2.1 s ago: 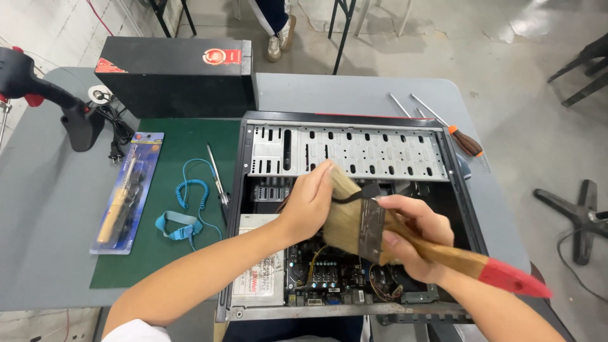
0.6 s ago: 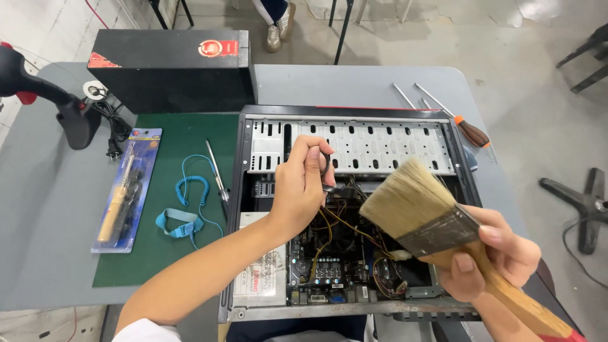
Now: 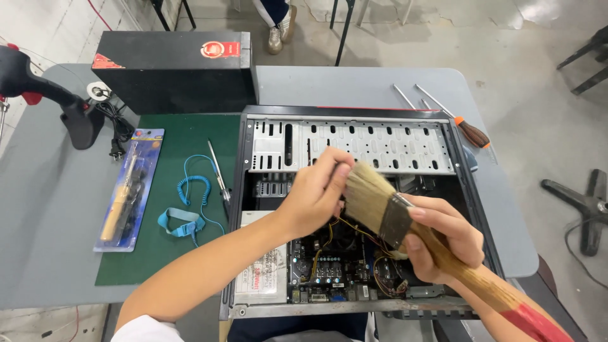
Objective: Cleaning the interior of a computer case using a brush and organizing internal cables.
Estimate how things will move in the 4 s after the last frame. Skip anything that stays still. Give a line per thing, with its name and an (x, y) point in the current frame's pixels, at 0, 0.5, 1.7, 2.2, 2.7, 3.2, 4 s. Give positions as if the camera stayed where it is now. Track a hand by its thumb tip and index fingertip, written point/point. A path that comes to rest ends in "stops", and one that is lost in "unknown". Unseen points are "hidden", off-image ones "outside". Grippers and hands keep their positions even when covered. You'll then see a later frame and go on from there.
wide wooden paintbrush with red handle tip: (432, 242) (443, 233) (450, 220) (460, 219) (456, 219) (454, 229) (421, 225)
coiled black data cable: (340, 181) (341, 185) (340, 169) (344, 172) (342, 174) (331, 163) (334, 161)
left hand: (346, 168)/(353, 175) (358, 190)/(341, 184) (350, 176)/(338, 172) (355, 176)/(346, 173) (349, 176)/(342, 179) (345, 167)/(332, 165) (354, 174)/(344, 153)
right hand: (414, 233)/(416, 211) (429, 232)/(449, 211) (425, 204)/(452, 172) (437, 210)/(472, 178) (427, 210)/(460, 180) (428, 218)/(462, 186) (388, 211)/(384, 178)

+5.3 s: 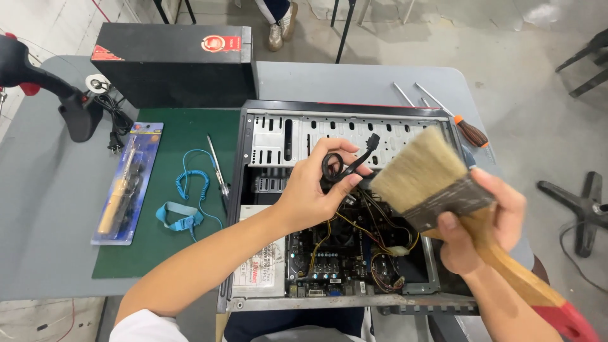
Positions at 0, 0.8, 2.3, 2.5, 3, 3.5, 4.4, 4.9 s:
wide wooden paintbrush with red handle tip: (475, 230) (458, 216) (485, 214) (439, 218) (425, 226) (412, 227) (469, 214) (472, 211)
coiled black data cable: (344, 165) (340, 171) (342, 172) (338, 171) (343, 195) (355, 192) (343, 159) (341, 160)
left hand: (358, 177)/(354, 153) (348, 178)/(355, 172) (354, 167)/(353, 175) (352, 162)/(352, 172) (322, 248)/(378, 194) (372, 207)/(375, 177) (344, 168)/(353, 152) (350, 165)/(353, 151)
right hand: (452, 212)/(479, 180) (425, 202)/(437, 162) (465, 195)/(485, 159) (397, 211)/(385, 183) (390, 234)/(381, 215) (388, 214)/(380, 197) (441, 197)/(423, 160) (446, 187)/(442, 162)

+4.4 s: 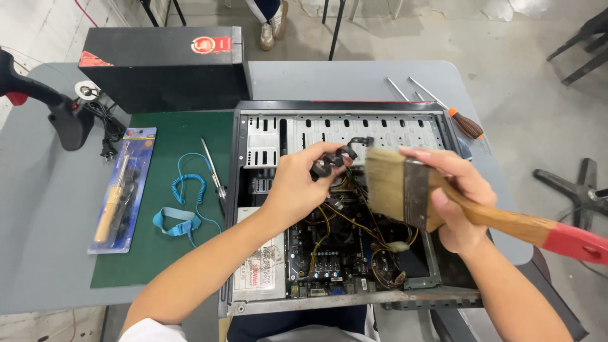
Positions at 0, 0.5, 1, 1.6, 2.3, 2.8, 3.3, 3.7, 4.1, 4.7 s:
wide wooden paintbrush with red handle tip: (465, 209) (468, 206) (470, 204) (460, 207) (450, 225) (415, 222) (451, 214) (465, 201) (506, 214) (456, 172)
coiled black data cable: (337, 158) (336, 159) (332, 151) (336, 161) (333, 155) (329, 162) (362, 169) (369, 162) (361, 164) (335, 163)
left hand: (339, 166)/(347, 150) (344, 164)/(348, 149) (335, 153)/(342, 144) (348, 166)/(355, 145) (345, 159)/(335, 123) (342, 157)/(342, 134) (353, 173)/(362, 157) (358, 183)/(356, 168) (357, 184)/(353, 179) (347, 172)/(339, 156)
right hand: (437, 192)/(418, 156) (441, 182)/(436, 158) (444, 186)/(474, 159) (437, 196)/(473, 165) (416, 209)/(422, 187) (381, 201)/(378, 174) (419, 210)/(391, 188) (440, 196)/(410, 166) (543, 208)/(513, 162) (412, 175)/(407, 136)

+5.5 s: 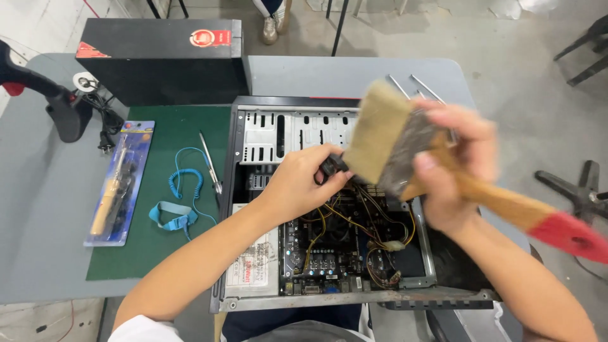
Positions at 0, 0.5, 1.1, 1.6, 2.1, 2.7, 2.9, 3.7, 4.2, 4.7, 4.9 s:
wide wooden paintbrush with red handle tip: (456, 179) (437, 205) (435, 214) (419, 214) (417, 217) (476, 194) (483, 180) (429, 189) (426, 194) (416, 205) (430, 200)
coiled black data cable: (333, 165) (334, 160) (349, 147) (364, 145) (347, 133) (329, 125) (342, 131) (339, 127) (341, 139) (343, 141) (343, 146)
left hand: (347, 175)/(348, 162) (344, 173)/(337, 162) (339, 158)/(347, 153) (331, 151)/(347, 156) (321, 142)/(334, 153) (313, 136)/(328, 143) (327, 144)/(338, 150) (326, 143)/(339, 147) (329, 152)/(338, 154) (328, 149)/(338, 157) (327, 151)/(340, 160)
right hand: (424, 156)/(438, 120) (389, 190)/(383, 165) (410, 204)/(408, 174) (367, 213)/(393, 183) (370, 211)/(367, 178) (472, 191)/(509, 172) (481, 182)/(524, 147) (408, 181)/(426, 159) (386, 187)/(394, 161) (385, 194)/(384, 183) (406, 187)/(413, 169)

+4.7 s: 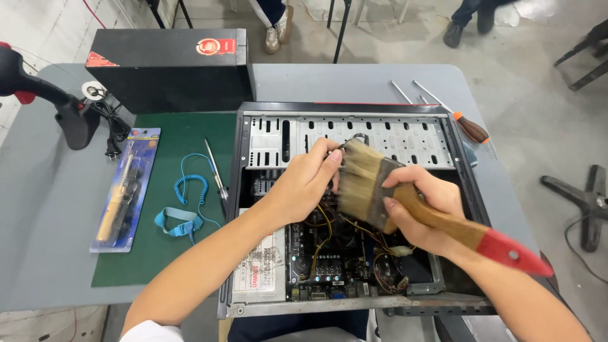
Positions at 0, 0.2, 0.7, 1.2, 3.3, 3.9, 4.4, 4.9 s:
wide wooden paintbrush with red handle tip: (423, 209) (437, 204) (420, 210) (433, 219) hidden hidden (420, 242) (412, 245)
coiled black data cable: (349, 145) (349, 150) (354, 151) (359, 151) (136, 194) (180, 173) (168, 177) (119, 186)
blue anti-static wrist strap with coiled cord: (184, 210) (184, 210) (184, 210) (184, 210) (184, 210) (184, 210) (149, 213) (132, 199)
black-handled screwdriver: (219, 180) (219, 180) (219, 180) (219, 180) (219, 180) (213, 180) (194, 178) (159, 186)
left hand: (334, 153)/(344, 162) (334, 155)/(346, 165) (332, 157)/(347, 168) (336, 158)/(345, 166) (156, 212)/(137, 191) (232, 194)/(207, 189) (201, 193)/(191, 197) (168, 200)/(155, 209)
right hand: (392, 199)/(390, 187) (413, 191)/(419, 173) (387, 207)/(387, 188) (394, 211)/(391, 201) unknown

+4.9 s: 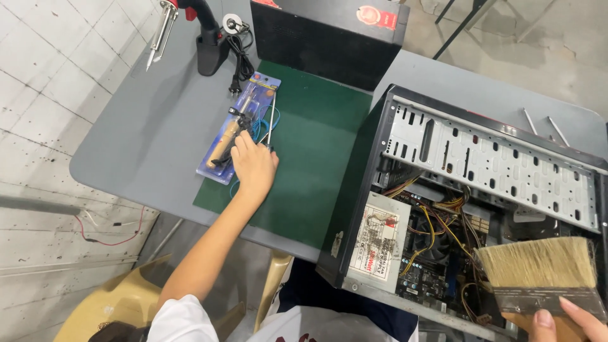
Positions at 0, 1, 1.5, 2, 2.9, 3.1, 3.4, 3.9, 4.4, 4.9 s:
wide wooden paintbrush with red handle tip: (543, 294) (544, 295) (544, 291) (546, 300) outside outside (570, 309) (499, 158) (459, 167) (481, 164)
coiled black data cable: (240, 125) (348, 106) (344, 113) (338, 136) stops
blue anti-static wrist strap with coiled cord: (249, 143) (242, 158) stops
left hand: (271, 153)/(259, 157) (337, 126)/(340, 133) (328, 138)/(348, 127) (288, 103)/(291, 96) (561, 312)/(514, 297) (576, 338)/(543, 341) (579, 297)/(565, 284) (502, 158)/(511, 129) (527, 196)/(557, 179) (582, 239)/(598, 238)
right hand: (543, 309)/(563, 301) (542, 308)/(557, 302) (540, 302)/(559, 298) (543, 311)/(556, 305) outside outside outside/(597, 318) (572, 332)/(566, 311) (521, 269)/(535, 273) (497, 250)/(507, 252)

